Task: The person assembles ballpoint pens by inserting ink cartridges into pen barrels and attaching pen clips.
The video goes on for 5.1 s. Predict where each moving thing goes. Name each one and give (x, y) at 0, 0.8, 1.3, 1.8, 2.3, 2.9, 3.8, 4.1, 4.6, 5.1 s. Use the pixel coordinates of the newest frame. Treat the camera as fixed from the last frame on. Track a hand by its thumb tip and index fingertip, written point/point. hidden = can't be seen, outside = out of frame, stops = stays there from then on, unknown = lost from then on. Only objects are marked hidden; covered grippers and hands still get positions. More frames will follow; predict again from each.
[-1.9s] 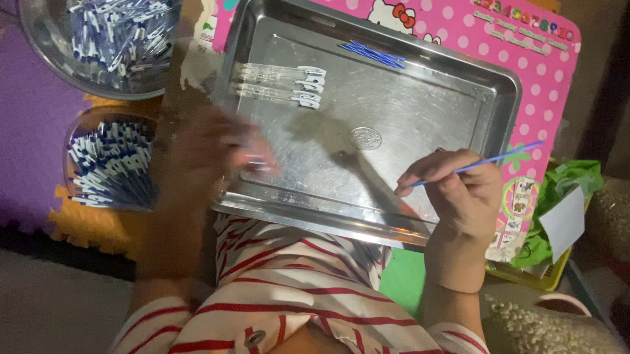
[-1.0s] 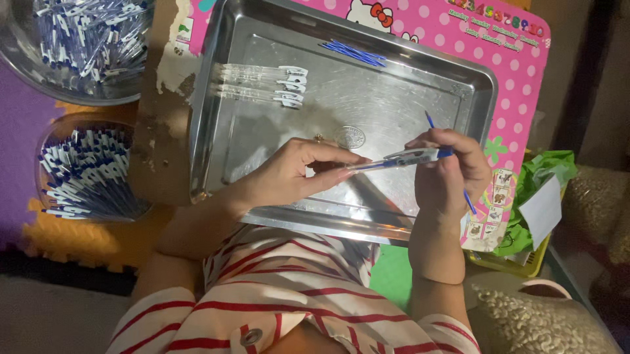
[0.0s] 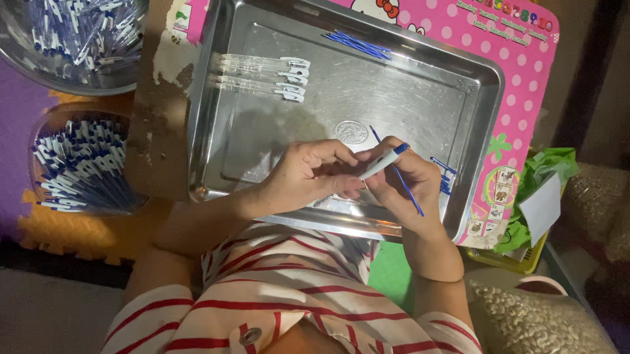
blue ink refill: (397, 171) (442, 213) (408, 227) (410, 233) (400, 242) (454, 184) (450, 170) (463, 174) (487, 180) (494, 211)
clear pen with white clip: (362, 175) (354, 165) (358, 173) (358, 177) (358, 176) (360, 178) (363, 188) (363, 193) (360, 200) (352, 194)
blue pen plunger: (401, 148) (386, 123) (389, 137) (383, 146) (379, 152) (393, 147) (410, 162) (414, 169) (425, 180) (418, 186)
left hand: (359, 185)/(362, 170) (352, 171)/(360, 164) (355, 183)/(357, 174) (356, 186)/(354, 176) (356, 186)/(353, 175) (359, 190)/(358, 184) (362, 191)/(367, 192) (363, 196)/(368, 197) (360, 199)/(371, 200) (355, 199)/(371, 192)
right hand: (362, 175)/(362, 154) (394, 201)/(404, 200) (367, 197)/(376, 201) (367, 197)/(376, 203) (359, 207)/(369, 199) (432, 173)/(426, 160) (419, 158)/(407, 154) (416, 172)/(423, 163) (437, 178)/(444, 165) (446, 188)/(434, 184)

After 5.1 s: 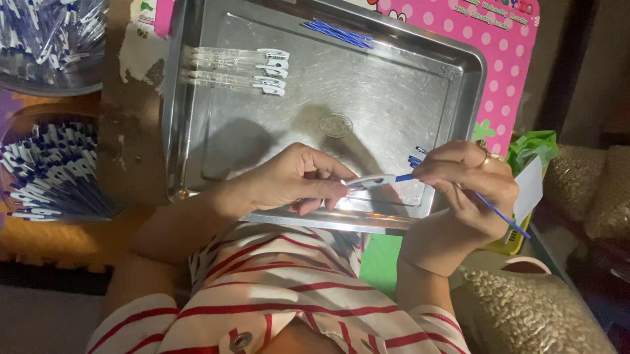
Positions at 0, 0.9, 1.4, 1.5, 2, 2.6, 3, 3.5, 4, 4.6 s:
blue ink refill: (483, 200) (479, 191) (461, 202) (457, 194) (480, 197) (477, 205) (471, 206) (467, 196) (459, 204) (501, 206)
clear pen with white clip: (340, 188) (342, 192) (344, 194) (343, 194) (343, 194) (343, 193) (342, 192) (343, 195) (343, 197) (342, 202)
blue pen plunger: (407, 177) (411, 176) (407, 182) (408, 182) (412, 181) (406, 180) (405, 183) (410, 181) (402, 182) (424, 189)
left hand: (343, 193)/(359, 185) (345, 203)/(356, 188) (345, 204)/(358, 193) (344, 204)/(357, 194) (346, 203)/(357, 193) (347, 209)/(360, 191) (346, 198)/(360, 193) (346, 205)/(356, 194) (346, 211)/(356, 195) (344, 215)/(358, 202)
right hand: (435, 178)/(422, 174) (425, 173)/(428, 166) (422, 179)/(424, 184) (424, 188)/(431, 181) (437, 179)/(432, 176) (441, 185)/(423, 178) (438, 180)/(423, 185) (424, 183)/(428, 172) (411, 185)/(414, 176) (458, 180)/(456, 183)

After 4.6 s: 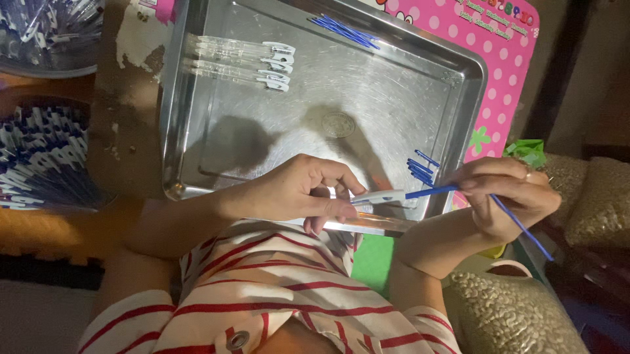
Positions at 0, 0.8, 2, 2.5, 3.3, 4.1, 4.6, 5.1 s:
blue ink refill: (507, 211) (435, 191) (376, 142) (424, 147) (433, 147) (380, 68) (399, 79) hidden
clear pen with white clip: (349, 202) (354, 179) (316, 90) (278, 59) (292, 93) (272, 82) (278, 85) (282, 85)
blue ink refill: hidden hidden (339, 121) (367, 100) (370, 118) (365, 35) hidden hidden
left hand: (353, 214)/(365, 202) (355, 191)/(364, 178) (319, 89)/(316, 79) (255, 45)/(269, 47) (336, 116)/(331, 99) (317, 80)/(312, 71) (321, 81)/(314, 76) (323, 82)/(315, 75)
right hand: (466, 184)/(463, 187) (441, 176)/(441, 168) (341, 130)/(338, 122) (398, 117)/(397, 113) (400, 125)/(405, 121) (381, 44)/(382, 40) (403, 58)/(407, 50) (451, 79)/(458, 66)

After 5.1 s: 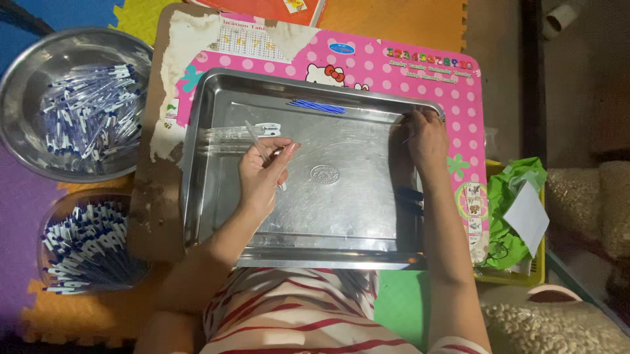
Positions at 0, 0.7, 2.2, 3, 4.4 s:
blue ink refill: hidden hidden (320, 121) hidden (350, 170)
clear pen with white clip: (264, 154) (248, 146) (231, 86) (217, 82) hidden
bunch of blue ink refills: (317, 106) (317, 106) (306, 103) (394, 114) (396, 123)
bunch of empty clear pen barrels: (240, 140) (240, 140) (240, 140) (240, 140) (240, 180)
left hand: (293, 147)/(287, 143) (272, 132)/(270, 131) (242, 98)/(240, 92) (233, 87)/(237, 80) (254, 198)/(258, 169)
right hand: (410, 124)/(413, 113) (417, 119)/(415, 117) (302, 106)/(304, 91) (390, 119)/(392, 112) (322, 175)/(328, 171)

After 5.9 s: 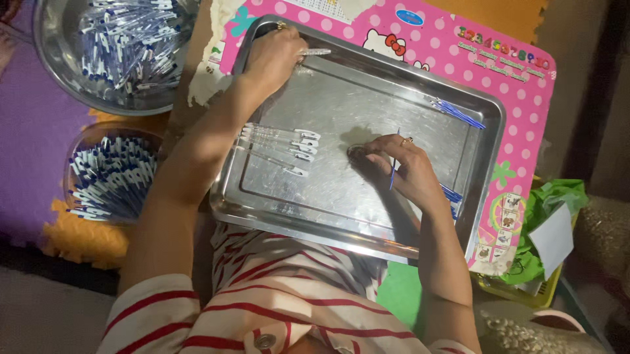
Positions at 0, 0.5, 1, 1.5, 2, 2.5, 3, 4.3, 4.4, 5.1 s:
blue ink refill: (395, 160) (395, 161) (401, 176) (363, 197) (379, 177) (413, 174) (409, 169) (511, 232) (481, 243) (420, 250)
clear pen with white clip: (295, 53) (295, 52) (336, 113) (297, 173) (277, 165) (269, 159) stops
left hand: (293, 55)/(298, 59) (298, 57)/(298, 55) (336, 106)/(348, 104) (297, 178)/(292, 157) (280, 159)/(278, 164) (81, 158)/(85, 164) (131, 187)/(125, 189) (370, 181)/(406, 157) (366, 183)/(401, 157) (357, 183)/(386, 154)
right hand: (369, 158)/(364, 150) (369, 158)/(364, 148) (374, 169)/(370, 149) (330, 181)/(329, 172) (347, 177)/(346, 163) (386, 158)/(384, 150) (383, 156)/(381, 149) (447, 215)/(469, 215) (428, 218)/(447, 220) (386, 220)/(389, 209)

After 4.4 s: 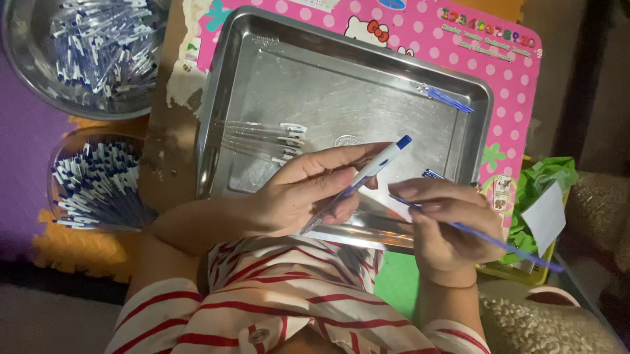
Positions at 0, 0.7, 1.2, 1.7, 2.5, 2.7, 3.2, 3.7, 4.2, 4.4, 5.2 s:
blue ink refill: (470, 230) (410, 240) (412, 234) (396, 238) (399, 241) (402, 244) (404, 249) (406, 253) (409, 250) (412, 249) (384, 255)
clear pen with white clip and blue plunger: (357, 183) (351, 181) (352, 179) (347, 172) (350, 175) (351, 178) (353, 183) (356, 189) (357, 191) (358, 190) (352, 177)
left hand: (350, 175)/(386, 146) (343, 176)/(371, 144) (344, 175)/(368, 144) (339, 169)/(361, 135) (340, 174)/(359, 142) (340, 178)/(358, 147) (343, 181)/(369, 151) (345, 190)/(365, 159) (346, 190)/(364, 162) (348, 189)/(366, 162) (340, 174)/(363, 144)
right hand: (416, 208)/(434, 208) (374, 212)/(376, 201) (373, 206)/(375, 196) (360, 209)/(364, 192) (370, 211)/(365, 193) (370, 215)/(367, 195) (363, 217)/(375, 206) (362, 220)/(374, 210) (361, 213)/(378, 208) (364, 211)/(380, 207) (365, 203)/(366, 197)

